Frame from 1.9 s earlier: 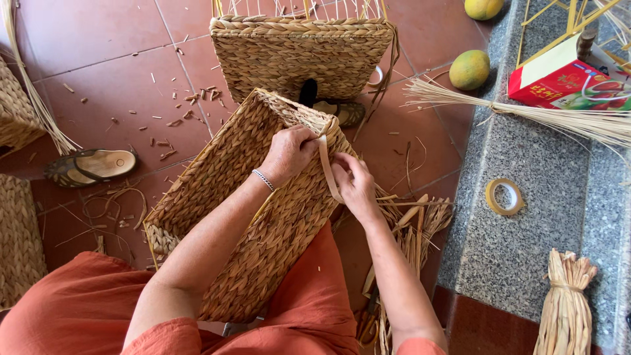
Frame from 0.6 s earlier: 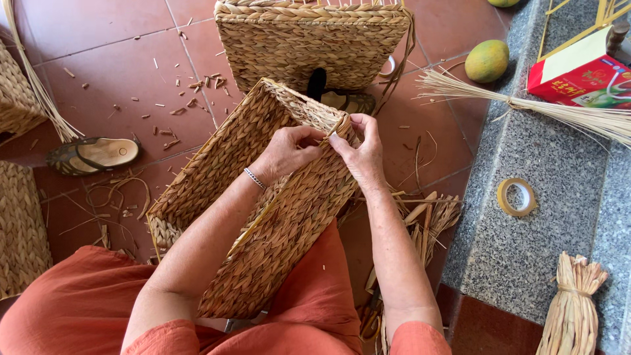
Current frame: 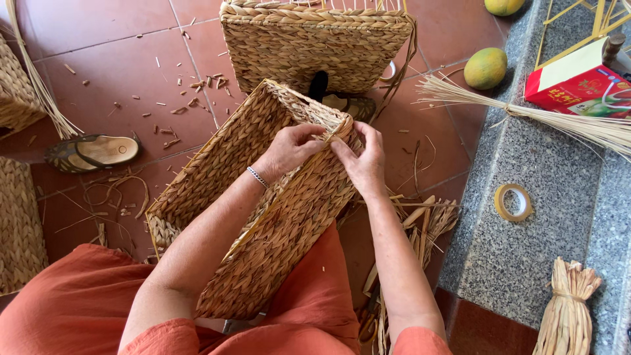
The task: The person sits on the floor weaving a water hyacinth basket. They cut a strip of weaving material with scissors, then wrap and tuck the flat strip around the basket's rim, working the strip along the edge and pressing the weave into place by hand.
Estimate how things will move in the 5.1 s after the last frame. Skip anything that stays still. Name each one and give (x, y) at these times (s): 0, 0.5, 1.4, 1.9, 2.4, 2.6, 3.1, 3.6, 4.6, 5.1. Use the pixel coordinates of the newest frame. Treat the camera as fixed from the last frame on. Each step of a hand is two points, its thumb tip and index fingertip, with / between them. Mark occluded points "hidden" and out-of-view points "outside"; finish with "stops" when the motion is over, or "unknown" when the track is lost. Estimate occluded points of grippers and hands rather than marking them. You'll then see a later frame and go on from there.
flat water hyacinth strip: (332, 136) (339, 150) (251, 100) (185, 79) (185, 81) (194, 73) (247, 73) (283, 42) (290, 34) (344, 49)
left hand: (321, 141)/(323, 131) (330, 139)/(327, 136) (243, 82)/(255, 90) (137, 52)/(92, 40) (126, 71)/(117, 79) (195, 83)/(219, 101) (313, 126)/(314, 124) (324, 128)/(321, 124) (328, 129)/(329, 125) (332, 132)/(325, 130)
right hand: (334, 141)/(352, 130) (338, 163)/(344, 179) (333, 129)/(343, 111) (331, 144)/(348, 108) (332, 145)/(347, 107) (332, 146)/(350, 109) (333, 145)/(348, 108) (333, 145)/(356, 124) (333, 147)/(340, 143) (340, 181)/(346, 183)

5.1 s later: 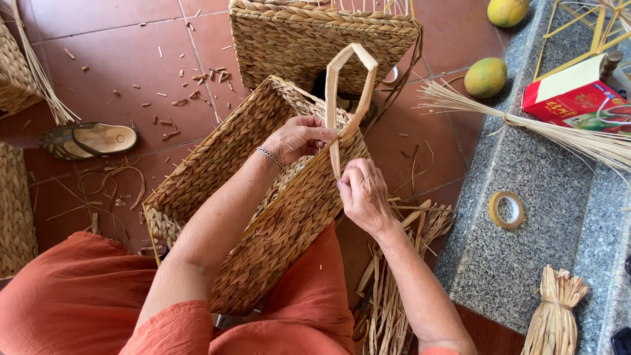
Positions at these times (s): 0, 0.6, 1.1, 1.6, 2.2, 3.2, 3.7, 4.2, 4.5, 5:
flat water hyacinth strip: (353, 49) (340, 94) (346, 220) (339, 180) (332, 170) (290, 167) (235, 99) (209, 102) (200, 91) (242, 79)
left hand: (335, 131)/(328, 129) (337, 135)/(330, 132) (331, 138)/(327, 133) (329, 137)/(327, 136) (328, 153)/(322, 146) (299, 108)/(306, 123) (209, 76)/(195, 72) (183, 92)/(166, 79) (182, 78)/(195, 88) (318, 139)/(317, 131)
right hand: (341, 180)/(347, 182) (356, 206)/(350, 210) (386, 312)/(372, 302) (352, 221)/(357, 210) (330, 180)/(333, 191) (331, 134)/(342, 111) (329, 138)/(346, 110) (328, 152)/(348, 111) stops

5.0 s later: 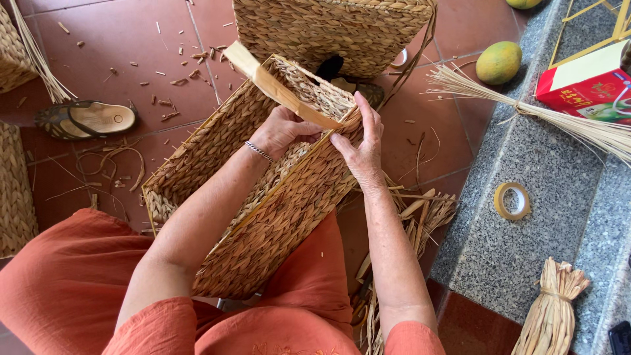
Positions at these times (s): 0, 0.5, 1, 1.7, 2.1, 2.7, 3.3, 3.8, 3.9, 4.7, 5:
flat water hyacinth strip: (245, 59) (291, 18) (266, 45) (289, 28) (313, 59) (341, 170) (337, 175) (330, 152) (331, 153) (326, 162) (307, 142)
left hand: (323, 125)/(322, 116) (330, 130)/(325, 116) (327, 128)/(327, 119) (328, 121)/(324, 122) (335, 122)/(330, 122) (329, 127)/(325, 123) (324, 128)/(323, 129) (317, 144)/(317, 135) (318, 145)/(317, 136) (327, 131)/(319, 129) (318, 104)/(325, 126)
right hand: (332, 138)/(357, 96) (331, 135)/(357, 107) (331, 135)/(346, 135) (327, 139)/(341, 135) (343, 167)/(351, 170) (364, 237)/(367, 240) (363, 228)/(373, 214) (332, 163)/(335, 174) (331, 166)/(333, 179) (339, 165)/(323, 176) (336, 123)/(349, 97)

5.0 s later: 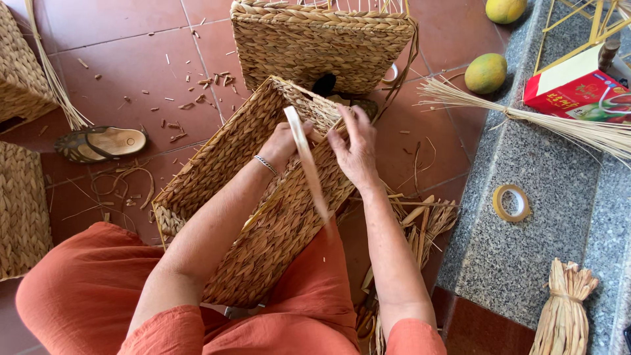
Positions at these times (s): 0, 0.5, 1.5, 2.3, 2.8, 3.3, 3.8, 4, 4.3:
flat water hyacinth strip: (304, 153) (245, 101) (232, 81) (277, 57) (268, 68) (280, 55) (282, 62) (284, 54) (303, 89)
left hand: (312, 117)/(319, 137) (227, 78)/(227, 77) (238, 90)/(257, 108) (320, 146)/(316, 137) (315, 142)/(315, 134) (320, 140)/(319, 131) (319, 137)/(317, 136) (321, 137)/(320, 134) (320, 151)/(314, 138)
right hand: (329, 133)/(340, 109) (319, 142)/(334, 116) (324, 153)/(340, 115) (323, 153)/(340, 117) (323, 153)/(341, 117) (322, 152)/(341, 116) (329, 148)/(333, 151) (327, 147)/(329, 150) (345, 174)/(347, 177)

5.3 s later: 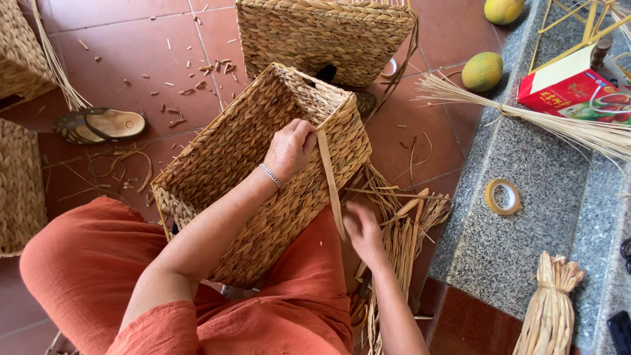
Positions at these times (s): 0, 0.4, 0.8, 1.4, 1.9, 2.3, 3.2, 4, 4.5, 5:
flat water hyacinth strip: (331, 185) (321, 146) (324, 153) (280, 170) (237, 91) (222, 91) (251, 79) (270, 69) (308, 55) (293, 57)
left hand: (315, 135)/(312, 131) (313, 136)/(307, 134) (318, 140)/(312, 137) (308, 114)/(310, 123) (255, 86)/(254, 89) (198, 75)/(158, 50) (297, 122)/(300, 122) (313, 135)/(313, 127) (319, 138)/(317, 130) (318, 135)/(316, 128)
right hand: (346, 222)/(348, 208) (317, 155)/(322, 171) (322, 164)/(322, 174) (332, 121)/(346, 104) (318, 132)/(355, 90) (316, 143)/(358, 95) (317, 140)/(360, 96) (318, 141)/(360, 98) (318, 141)/(359, 100) (323, 143)/(336, 137)

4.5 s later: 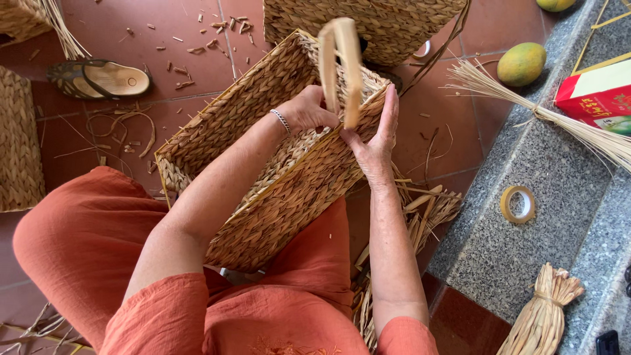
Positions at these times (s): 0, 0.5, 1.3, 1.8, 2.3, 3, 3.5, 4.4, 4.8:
flat water hyacinth strip: (340, 28) (323, 28) (337, 135) (345, 200) (340, 193) (336, 167) (312, 157) (247, 85) (254, 54)
left hand: (339, 125)/(338, 115) (340, 122)/(338, 114) (339, 129)/(333, 115) (337, 126)/(336, 121) (326, 133)/(326, 124) (329, 139)/(332, 127) (318, 105)/(319, 116) (203, 60)/(193, 52) (261, 78)/(278, 99)
right hand: (338, 129)/(391, 89) (344, 132)/(358, 127) (346, 202)/(346, 204) (358, 265)/(359, 257) (333, 160)/(333, 170) (333, 174)/(331, 189) (343, 123)/(345, 110) (334, 139)/(347, 105) (335, 138)/(351, 103)

